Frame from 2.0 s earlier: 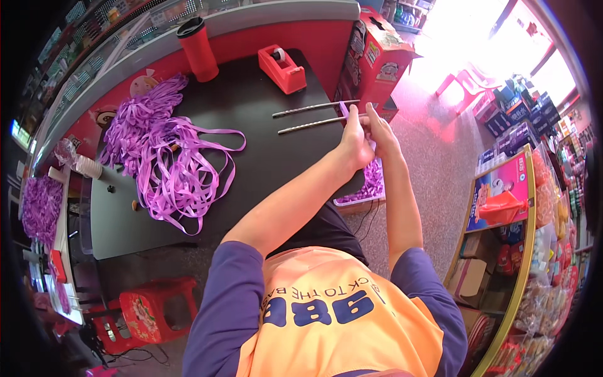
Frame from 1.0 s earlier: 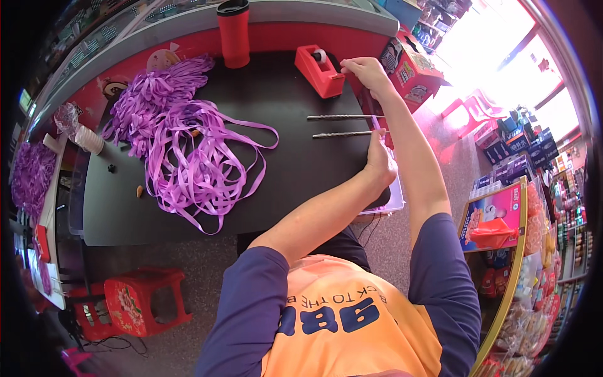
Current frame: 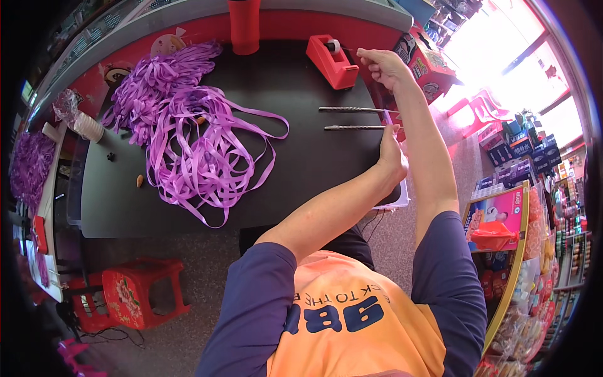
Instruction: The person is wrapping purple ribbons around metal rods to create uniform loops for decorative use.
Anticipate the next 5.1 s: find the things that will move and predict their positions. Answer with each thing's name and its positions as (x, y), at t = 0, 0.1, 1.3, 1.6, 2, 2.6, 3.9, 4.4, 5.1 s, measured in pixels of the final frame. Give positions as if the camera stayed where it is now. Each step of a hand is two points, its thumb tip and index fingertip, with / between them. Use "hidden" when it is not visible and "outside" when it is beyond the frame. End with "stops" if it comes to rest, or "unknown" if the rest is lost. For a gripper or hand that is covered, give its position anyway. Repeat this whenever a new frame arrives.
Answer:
piece of clear tape: (349, 50) (349, 57) (408, 121) (409, 129) (405, 130) (408, 134) (386, 123) hidden hidden
left hand: (395, 124)/(410, 124) (393, 124)/(407, 124) (406, 131)/(399, 128) (409, 134)/(399, 128) (409, 134)/(398, 128) (406, 136)/(397, 127) (410, 147)/(393, 122) (409, 148)/(396, 124) (406, 149)/(388, 127)
right hand: (358, 51)/(359, 57) (356, 56)/(359, 64) (417, 106)/(412, 125) (418, 120)/(412, 136) (420, 121)/(408, 137) (417, 137)/(413, 135) (383, 118)/(386, 119) (394, 109)/(392, 105) (378, 143)/(365, 134)

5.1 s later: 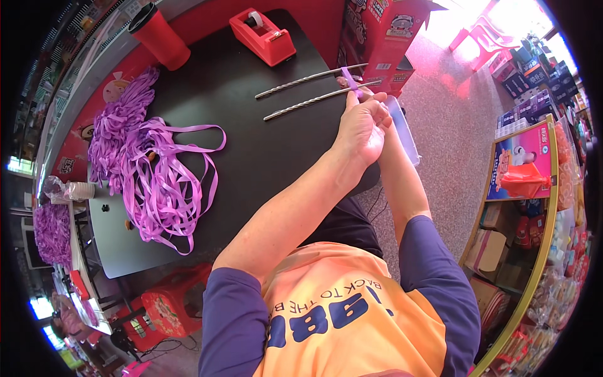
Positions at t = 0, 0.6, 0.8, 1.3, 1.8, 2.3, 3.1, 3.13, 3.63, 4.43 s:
piece of clear tape: hidden hidden hidden hidden (335, 83) (333, 81) (331, 82) (331, 82) (341, 79) (358, 75)
right hand: (358, 107)/(343, 99) (369, 78)/(344, 73) (356, 92)/(340, 82) (362, 75)/(354, 79) (376, 72)/(364, 78) (343, 64)/(339, 60) (338, 73)/(338, 71) (341, 70)/(342, 70) (332, 78)/(331, 73) (362, 69)/(364, 70)

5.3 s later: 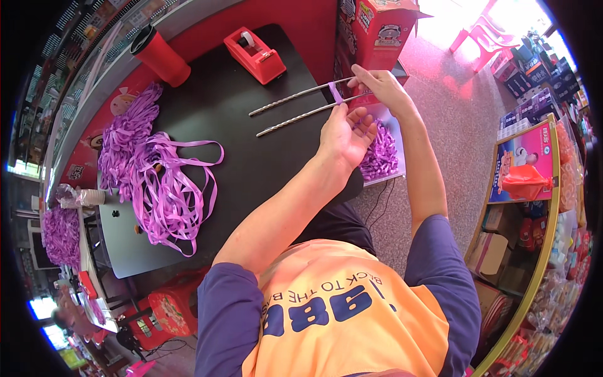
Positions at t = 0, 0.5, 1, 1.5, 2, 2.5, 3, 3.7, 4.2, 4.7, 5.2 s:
purple ribbon: (335, 92) (338, 102) (332, 93) (336, 94) (336, 96) (334, 95) (338, 94) (346, 98) (340, 93) (343, 93) (343, 97)
left hand: (343, 104)/(351, 106) (344, 104)/(349, 102) (338, 102)/(346, 104) (343, 104)/(349, 107) (339, 107)/(347, 110) (341, 109)/(349, 111) (363, 109)/(362, 103) (369, 109)/(366, 103) (368, 113)/(363, 104) (367, 109)/(364, 106) (368, 111)/(374, 109)
right hand: (353, 71)/(354, 86) (329, 86)/(347, 87) (344, 91)/(347, 91) (343, 91)/(339, 96) (338, 98)/(330, 102) (334, 106)/(328, 101) (346, 91)/(353, 90) (340, 89)/(348, 90) (356, 85)/(360, 86) (344, 87)/(343, 95) (343, 86)/(343, 98)

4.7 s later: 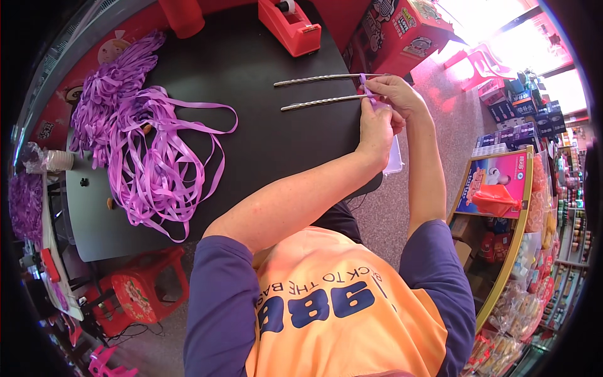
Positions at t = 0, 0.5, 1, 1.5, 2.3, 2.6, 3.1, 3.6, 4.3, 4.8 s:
purple ribbon: (366, 87) (366, 90) (360, 85) (394, 85) hidden hidden hidden hidden hidden hidden
purple ribbon: hidden hidden hidden hidden hidden (145, 122) (196, 115) (424, 192) (450, 177) (440, 192)
left hand: (389, 107)/(386, 104) (389, 109)/(396, 109) (351, 107)/(350, 81) (355, 118)/(349, 82) (375, 135)/(380, 118) (337, 234)/(348, 217) (245, 222)/(220, 205) (416, 184)/(421, 181) (430, 196)/(434, 185) (438, 172)/(436, 175)
right hand: (368, 81)/(362, 87) (367, 80)/(363, 91) (361, 66)/(359, 67) (390, 80)/(392, 85) (148, 122)/(146, 111) (146, 114)/(151, 105) (270, 42)/(270, 57) (474, 157)/(469, 160) (474, 157)/(466, 161) (448, 172)/(439, 163)

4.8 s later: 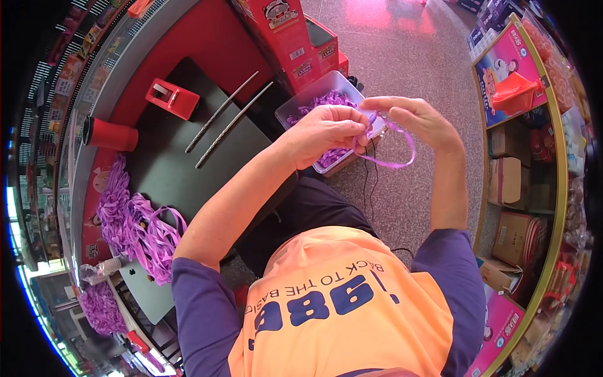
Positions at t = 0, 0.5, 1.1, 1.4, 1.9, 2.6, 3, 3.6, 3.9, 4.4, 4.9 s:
purple ribbon: (388, 141) (335, 122) (265, 97) (255, 92) (249, 95) (256, 98) (271, 109) (275, 107) (273, 109) (269, 119) (283, 126)
left hand: (363, 124)/(368, 127) (338, 86)/(340, 86) (236, 70)/(238, 60) (233, 80)/(232, 75) (239, 89)/(239, 86) stops
right hand: (385, 112)/(373, 108) (361, 90)/(352, 88) (265, 83)/(263, 81) (258, 89)/(258, 86) (253, 93)/(254, 90) (267, 106)/(267, 102) (298, 127)/(298, 125) (292, 114)/(288, 112) (304, 125)/(305, 119) (298, 148)/(298, 143) (335, 179)/(333, 175)

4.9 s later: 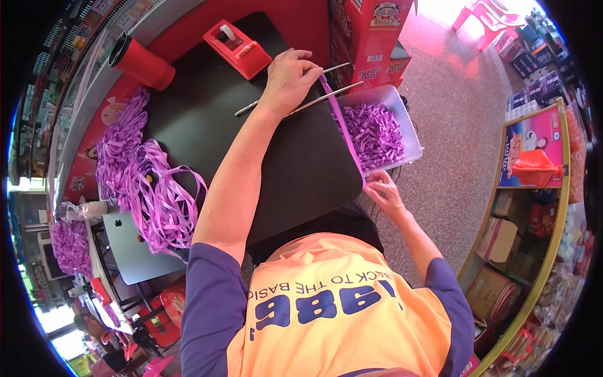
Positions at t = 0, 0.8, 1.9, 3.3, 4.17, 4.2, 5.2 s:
purple ribbon: (342, 124) (367, 104) (337, 92) (332, 66) (337, 86) stops
left hand: (318, 71)/(316, 69) (324, 68)/(323, 69) (318, 83)/(320, 73) (323, 82)/(321, 74) (323, 80)/(322, 72) (323, 80)/(322, 72) (355, 91)/(375, 96)
right hand: (367, 193)/(366, 188) (484, 140)/(436, 127) (306, 62)/(297, 66) (353, 11)/(318, 29) (350, 78)/(337, 80) (354, 86)/(340, 88) (371, 67)/(349, 88)

